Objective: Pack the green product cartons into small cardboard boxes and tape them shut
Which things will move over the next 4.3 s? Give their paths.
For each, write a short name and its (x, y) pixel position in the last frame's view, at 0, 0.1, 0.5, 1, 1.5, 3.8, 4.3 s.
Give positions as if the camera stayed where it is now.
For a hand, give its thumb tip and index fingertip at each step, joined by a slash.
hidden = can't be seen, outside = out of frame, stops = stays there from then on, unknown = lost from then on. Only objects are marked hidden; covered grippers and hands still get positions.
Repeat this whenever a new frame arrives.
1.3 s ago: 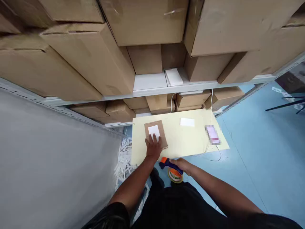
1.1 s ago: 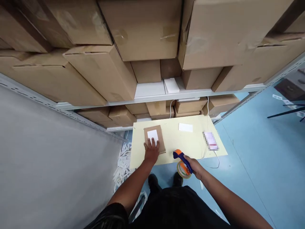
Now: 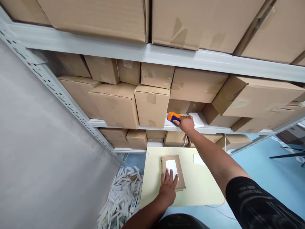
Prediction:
small taped cardboard box: (173, 172) (173, 172) (173, 172) (179, 175) (184, 169) (180, 168) (180, 168)
left hand: (178, 192)/(178, 175) (179, 192)/(178, 175) (169, 166)/(169, 158) (167, 174)/(166, 175) (173, 167)/(172, 169) (203, 160)/(202, 161) (202, 156)/(203, 155)
right hand: (174, 120)/(181, 121) (174, 119)/(180, 120) (187, 168)/(188, 175) (192, 164)/(189, 170) (200, 168)/(198, 171) (224, 190)/(224, 194) (218, 180)/(217, 183)

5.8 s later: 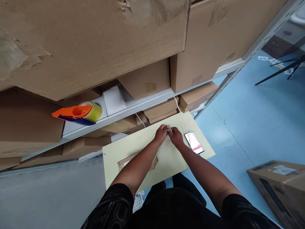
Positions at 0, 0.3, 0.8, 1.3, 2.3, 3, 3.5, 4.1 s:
white adhesive label: (169, 130) (175, 132) (177, 134) (165, 143) (97, 193) (112, 191) (117, 197) outside
left hand: (166, 129)/(168, 126) (168, 136)/(172, 131) (169, 138)/(171, 130) (172, 135)/(172, 139) (77, 211)/(88, 207) (94, 214)/(98, 215) (97, 214)/(101, 215) outside
right hand: (169, 132)/(170, 130) (178, 133)/(177, 135) unknown

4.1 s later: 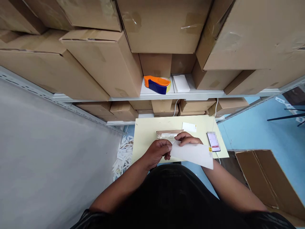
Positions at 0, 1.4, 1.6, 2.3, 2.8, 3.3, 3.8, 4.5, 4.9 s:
white adhesive label: (192, 154) (186, 138) (186, 138) (186, 138) (182, 139) (165, 141) (168, 144) (164, 142) (166, 142)
left hand: (173, 148)/(170, 150) (168, 141)/(168, 143) (169, 141)/(169, 143) (169, 141)/(169, 144) (170, 143)/(170, 145) (168, 145)/(169, 147) (141, 153)/(142, 153) (97, 167)/(98, 164) (152, 155)/(149, 153)
right hand: (187, 151)/(179, 144) (180, 142)/(180, 134) (180, 142)/(180, 135) (180, 142)/(180, 134) (176, 142)/(174, 140) (170, 146)/(170, 147) (177, 138)/(176, 142) (168, 136)/(168, 140) (169, 138)/(169, 141)

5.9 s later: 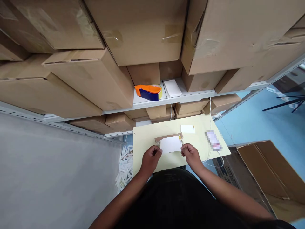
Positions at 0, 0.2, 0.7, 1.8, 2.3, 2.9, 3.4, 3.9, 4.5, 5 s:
small taped cardboard box: (169, 141) (169, 141) (169, 144) (169, 136) (210, 126) (295, 132) outside hidden hidden hidden
white adhesive label: (171, 144) (169, 143) (168, 144) (169, 136) (212, 127) (300, 132) outside hidden hidden hidden
left hand: (161, 150)/(160, 155) (160, 145)/(159, 150) (160, 143)/(154, 141) (158, 142)/(159, 139) (201, 132)/(196, 125) (286, 124)/(278, 121) outside/(303, 139) (274, 132)/(265, 134) (219, 156)/(216, 155) (167, 200)/(169, 193)
right hand: (182, 147)/(182, 150) (180, 145)/(180, 149) (178, 142)/(181, 139) (185, 138)/(183, 137) (232, 135)/(224, 132) outside/(304, 147) outside outside/(301, 153) (254, 147)/(248, 149) (200, 155)/(198, 153)

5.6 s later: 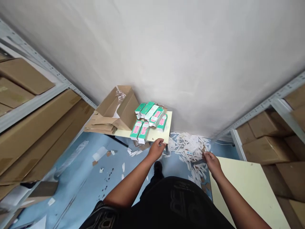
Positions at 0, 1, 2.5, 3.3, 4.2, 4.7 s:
green product carton: (156, 116) (154, 112) (212, 160) (266, 210) (275, 213) (271, 216)
left hand: (165, 144)/(164, 141) (153, 120)/(151, 114) (175, 141)/(176, 140) (278, 218)/(279, 211) (267, 201)/(283, 215) (264, 216)/(268, 212)
right hand: (201, 150)/(199, 152) (172, 124)/(172, 127) (208, 158)/(208, 156) (245, 209)/(258, 212) (265, 209)/(273, 215) (264, 220)/(273, 219)

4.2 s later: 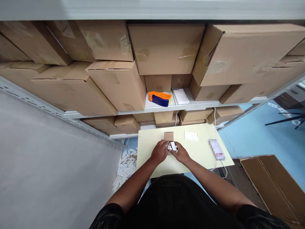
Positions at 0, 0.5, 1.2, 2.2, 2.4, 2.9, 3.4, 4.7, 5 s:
green product carton: (171, 144) (173, 144) (172, 145) (176, 135) (176, 135) (176, 135) (176, 135) (169, 138) (168, 142)
pale blue tumbler: (172, 147) (173, 147) (167, 144) (175, 149) (178, 146) (186, 150) (181, 150) (200, 150) (202, 149)
left hand: (166, 149)/(170, 142) (175, 150)/(172, 146) (166, 145)/(161, 137) (174, 141)/(170, 135) (180, 140)/(170, 135) (189, 145)/(179, 140) (183, 147)/(176, 141) (169, 123)/(165, 126) (169, 126)/(167, 128)
right hand: (171, 150)/(172, 143) (177, 150)/(174, 143) (172, 155)/(172, 143) (188, 158)/(177, 150) (187, 162)/(183, 147) (195, 163)/(188, 149) (194, 164)/(188, 152) (197, 148)/(199, 140) (198, 146)/(200, 139)

